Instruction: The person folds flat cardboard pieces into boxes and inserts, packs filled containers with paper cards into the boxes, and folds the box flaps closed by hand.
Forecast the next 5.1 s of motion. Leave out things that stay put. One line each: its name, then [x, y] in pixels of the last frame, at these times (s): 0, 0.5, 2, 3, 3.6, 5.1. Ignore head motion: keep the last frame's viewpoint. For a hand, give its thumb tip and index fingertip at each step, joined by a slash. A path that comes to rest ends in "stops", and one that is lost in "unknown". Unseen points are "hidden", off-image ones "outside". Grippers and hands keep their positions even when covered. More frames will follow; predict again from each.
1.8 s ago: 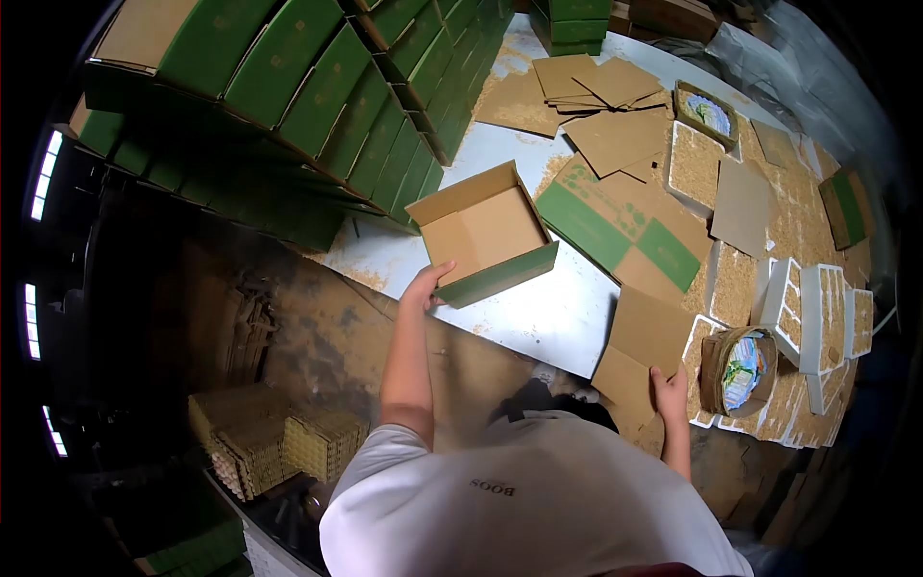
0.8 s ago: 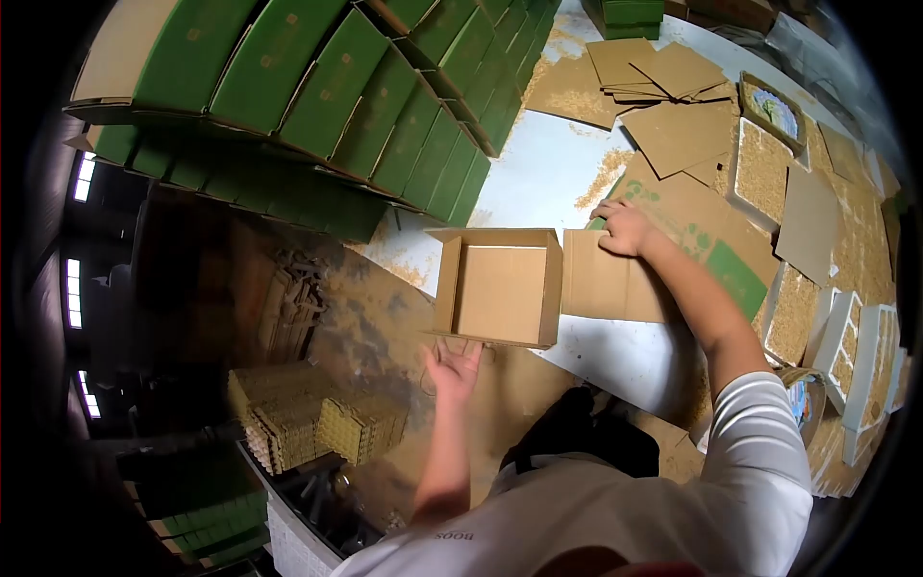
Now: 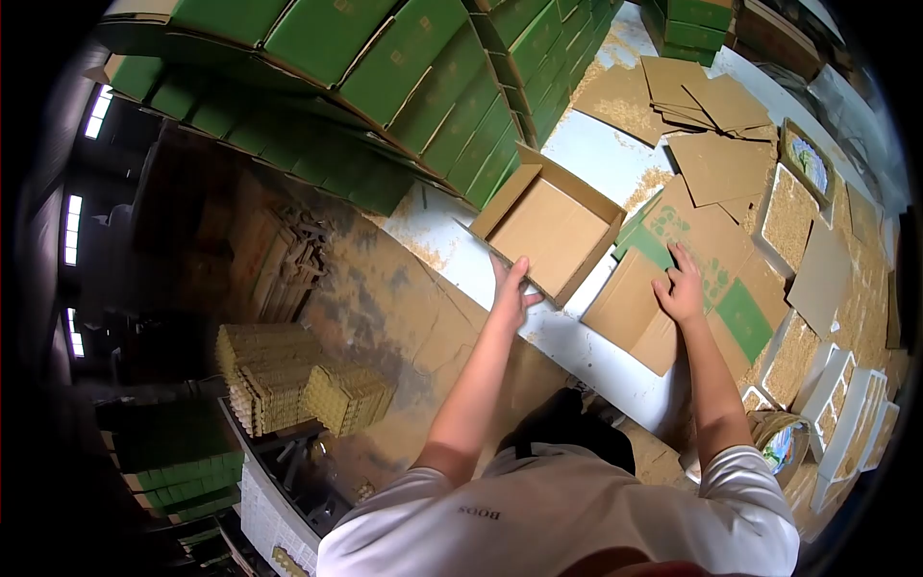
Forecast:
green and brown cardboard box: [548, 226] [542, 225] [552, 183] stops
creased brown cardboard sheet: [635, 312] [627, 308] [636, 363] [629, 358] [673, 380] [747, 293]
stack of flattened green and brown boxes: [710, 268] [710, 268] [672, 291] [780, 240] stops
left hand: [522, 259]/[502, 249] [525, 269]/[536, 262] [589, 369]/[590, 369] [519, 273]/[519, 270] [594, 338]/[577, 313] [749, 273]/[728, 264]
right hand: [659, 282]/[671, 281] [621, 259]/[637, 248] [710, 284]/[726, 254] [605, 411]/[640, 360] [637, 414]/[648, 386] [735, 534]/[737, 531]

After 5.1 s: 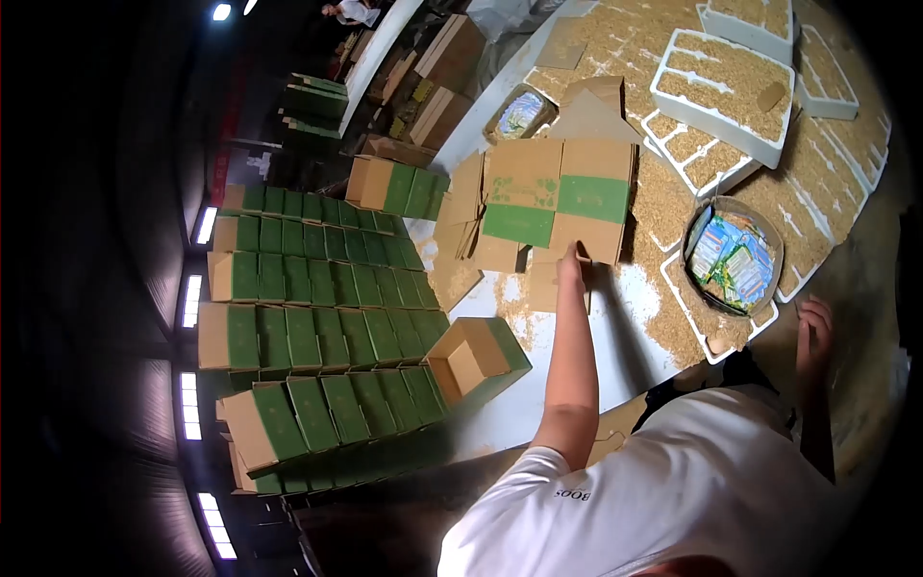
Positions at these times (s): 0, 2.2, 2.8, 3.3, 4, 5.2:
green and brown folding carton: [557, 198] hidden [489, 205] [529, 331] [558, 379] [560, 376]

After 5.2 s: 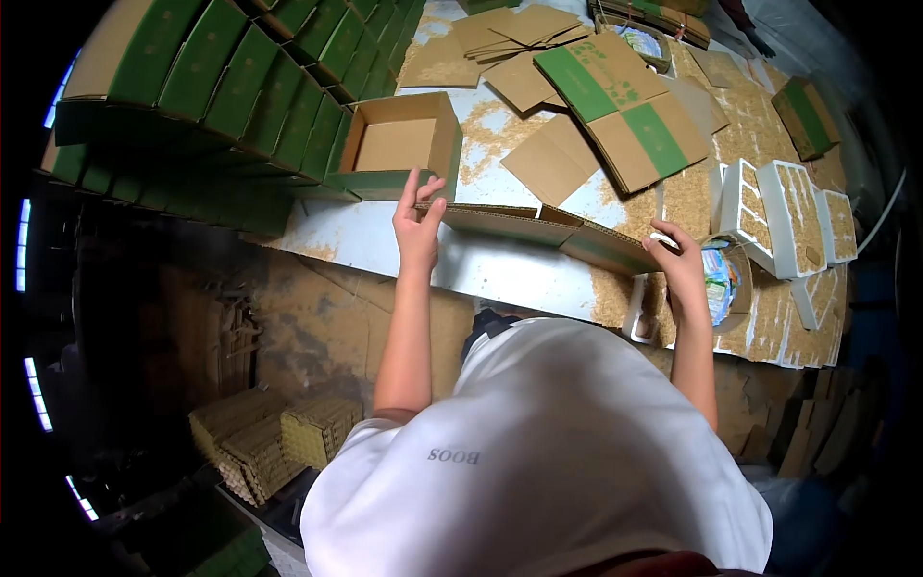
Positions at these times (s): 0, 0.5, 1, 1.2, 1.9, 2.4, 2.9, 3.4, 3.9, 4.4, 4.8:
green and brown folding carton: [548, 235] [540, 222] [532, 200] [535, 198] [514, 222] [543, 203] [542, 230] [534, 249] [539, 247] [563, 243] [579, 200]
left hand: [443, 200]/[416, 169] [448, 210]/[441, 155] [503, 224]/[494, 207] [515, 225]/[487, 213] [506, 159]/[505, 137] [482, 222]/[489, 149] [456, 257]/[469, 226] [480, 244]/[483, 232] [485, 230]/[488, 220] [509, 223]/[510, 212] [525, 184]/[515, 167]
right hand: [646, 241]/[653, 225] [619, 241]/[632, 222] [547, 173]/[559, 149] [542, 175]/[549, 147] [504, 252]/[534, 207] [663, 229]/[638, 216] [559, 304]/[576, 283] [580, 284]/[572, 281] [812, 287]/[794, 290] [818, 261]/[800, 255] [808, 253]/[796, 241]

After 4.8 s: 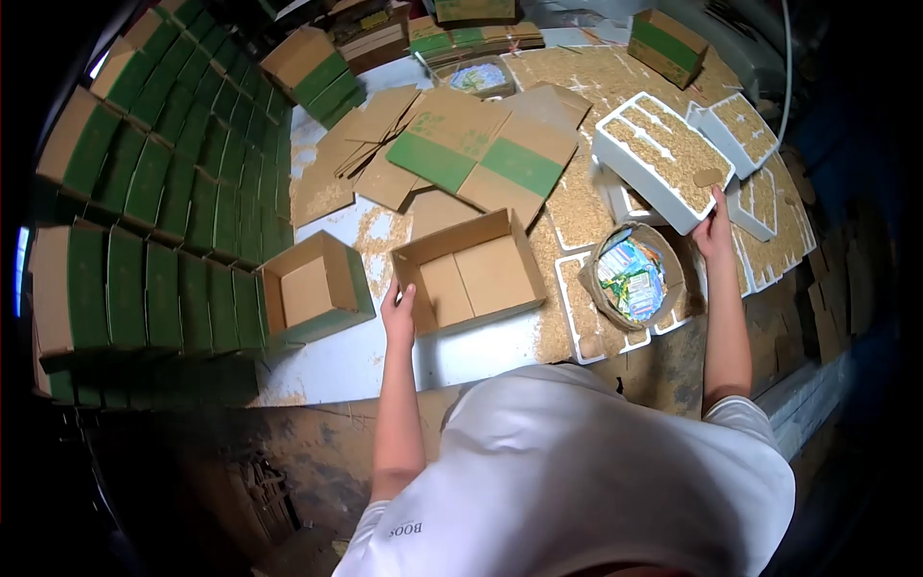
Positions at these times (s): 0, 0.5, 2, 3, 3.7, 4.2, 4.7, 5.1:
green and brown folding carton: [467, 273] [456, 283] [473, 279] [468, 267] [468, 292] stops
white foam tray filled with husks: [663, 159] [494, 228] [465, 270] [471, 271] [466, 302] stops
left hand: [412, 286]/[400, 272] [404, 260]/[396, 246] [402, 263]/[403, 250] [407, 267]/[406, 255] [402, 308]/[395, 287] [522, 313]/[517, 284] [432, 341]/[434, 326] [363, 368]/[361, 355]
right hand: [715, 187]/[700, 181] [569, 225]/[549, 219] [517, 226]/[496, 250] [506, 311]/[503, 245] [627, 274]/[630, 261] [638, 295]/[656, 265] [653, 277]/[656, 272] [645, 256]/[649, 258]

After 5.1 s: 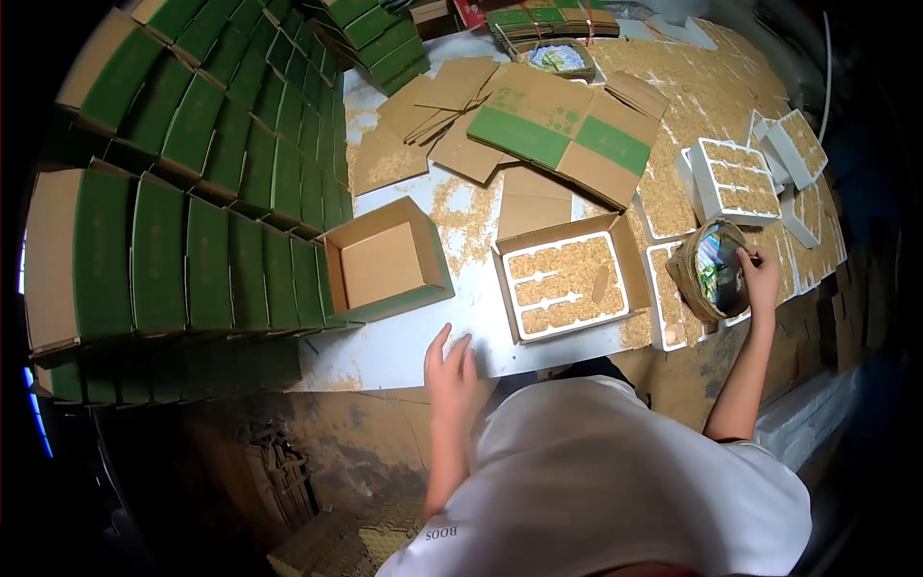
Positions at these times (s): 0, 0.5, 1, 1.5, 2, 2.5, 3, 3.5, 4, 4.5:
green and brown folding carton: [568, 278] [570, 284] [569, 291] [547, 296] [520, 302] [520, 302] [520, 302] [520, 302] [520, 302] [550, 292]
small printed paper card: [730, 274] [548, 315] [548, 315] [548, 315] [548, 315] [548, 315] [548, 315] [548, 315] hidden hidden
plain cardboard insert sheet: hidden hidden [459, 120] [443, 128] [427, 139] [442, 134] [422, 142] [546, 229] [566, 282] [544, 309]
left hand: [469, 353]/[469, 338] [533, 307]/[512, 275] [518, 320]/[518, 288] [513, 317]/[515, 293] [507, 331]/[512, 313] [409, 398]/[419, 391] [415, 406]/[419, 399] [443, 315]/[439, 299] [576, 333]/[566, 312] [481, 292]/[464, 276]
right hand: [740, 252]/[740, 254] [604, 239]/[609, 249] [553, 194]/[539, 169] [444, 192]/[441, 158] [431, 181]/[435, 158] [440, 178]/[440, 163] [414, 162]/[415, 156] [637, 237]/[641, 242] [634, 315]/[638, 314] [615, 273]/[603, 279]

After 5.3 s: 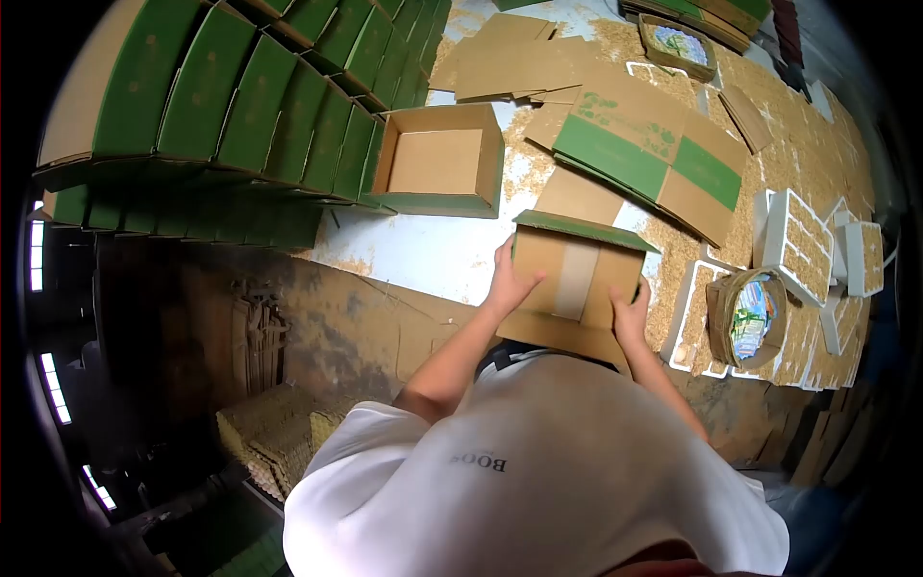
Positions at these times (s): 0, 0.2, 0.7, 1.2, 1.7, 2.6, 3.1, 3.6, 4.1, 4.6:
green and brown folding carton: [574, 284] [576, 279] [577, 281] [573, 256] [481, 185] [432, 166] [433, 160] [431, 119] [436, 133] [442, 134]
plain cardboard insert sheet: [575, 280] [575, 280] [574, 289] [565, 279] [477, 201] [434, 173] [429, 164] [406, 99] [397, 119] [397, 122]
left hand: [542, 271]/[517, 235] [543, 276]/[518, 231] [526, 279]/[499, 240] [506, 258]/[478, 205] [402, 210]/[377, 159] [356, 193]/[346, 158] [360, 155]/[377, 145] [365, 107]/[395, 110] [368, 134]/[394, 136] [367, 134]/[402, 137]
right hand: [613, 284]/[636, 272] [620, 277]/[630, 265] [638, 273]/[637, 262] [661, 249]/[641, 234] [584, 126]/[554, 121] [517, 127]/[497, 119] [507, 136]/[491, 121] [487, 106]/[465, 117] [484, 108]/[470, 130] [490, 115]/[475, 123]

